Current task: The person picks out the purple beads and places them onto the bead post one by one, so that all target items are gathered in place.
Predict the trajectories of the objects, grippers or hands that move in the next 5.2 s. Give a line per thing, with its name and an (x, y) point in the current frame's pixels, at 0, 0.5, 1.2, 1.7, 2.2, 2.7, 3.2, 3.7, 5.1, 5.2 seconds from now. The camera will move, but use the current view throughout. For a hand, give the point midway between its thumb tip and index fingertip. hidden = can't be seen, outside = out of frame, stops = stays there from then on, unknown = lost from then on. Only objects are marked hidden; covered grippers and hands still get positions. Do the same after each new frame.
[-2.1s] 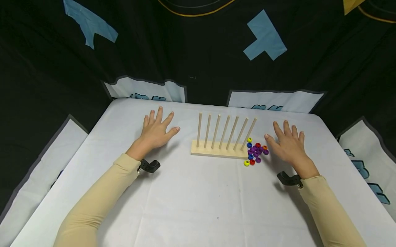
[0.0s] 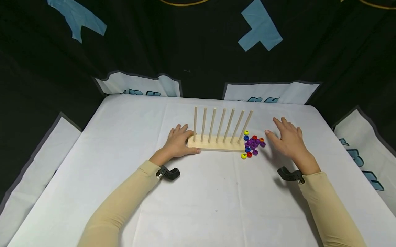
purple bead: (263, 145) (263, 145) (263, 145) (263, 145) (262, 144) (261, 144) (261, 143) (262, 143) (263, 123) (263, 122)
right hand: (264, 125) (263, 128) (261, 137) (260, 141) (259, 144) (257, 145) (258, 144) (258, 144) (258, 124) (258, 123)

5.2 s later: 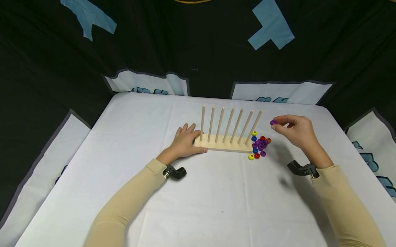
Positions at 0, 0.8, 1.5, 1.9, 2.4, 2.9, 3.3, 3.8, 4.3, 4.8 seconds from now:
purple bead: (273, 123) (270, 110) (264, 108) (262, 109) (260, 112) (258, 113) (243, 142) stops
right hand: (267, 123) (265, 110) (259, 108) (256, 109) (255, 112) (254, 113) (255, 114) (256, 114) (258, 118) (261, 128)

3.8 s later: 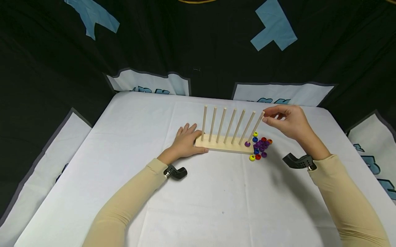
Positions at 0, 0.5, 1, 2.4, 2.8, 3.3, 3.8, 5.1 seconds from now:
right hand: (258, 115) (260, 119) (263, 129) (262, 150) (259, 152) stops

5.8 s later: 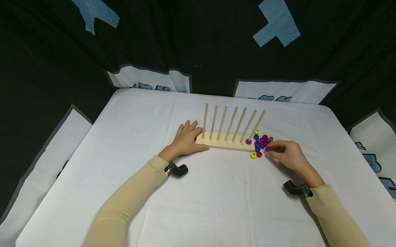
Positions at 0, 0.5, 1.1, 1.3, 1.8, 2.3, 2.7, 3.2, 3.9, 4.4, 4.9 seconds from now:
purple bead: (268, 150) (274, 140) (273, 129) (272, 127) (272, 120) (273, 113) (271, 108) (268, 107) (266, 108) (264, 111) (249, 139)
right hand: (262, 150) (267, 142) (267, 130) (266, 127) (266, 120) (266, 113) (264, 109) (262, 107) (260, 108) (258, 111) (260, 112)

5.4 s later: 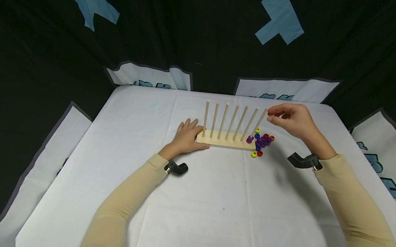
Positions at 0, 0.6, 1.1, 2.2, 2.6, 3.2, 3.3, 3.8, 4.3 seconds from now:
right hand: (262, 114) (265, 118) (266, 124) (265, 141) stops

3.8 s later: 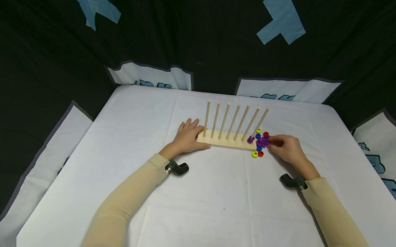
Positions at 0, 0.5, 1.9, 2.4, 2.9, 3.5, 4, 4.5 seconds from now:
purple bead: (269, 142) (270, 141) (277, 110) (275, 107) (270, 106) (269, 107) (252, 136) (252, 136)
right hand: (263, 144) (264, 143) (271, 111) (269, 107) (265, 106) (264, 107) (263, 108) (267, 109)

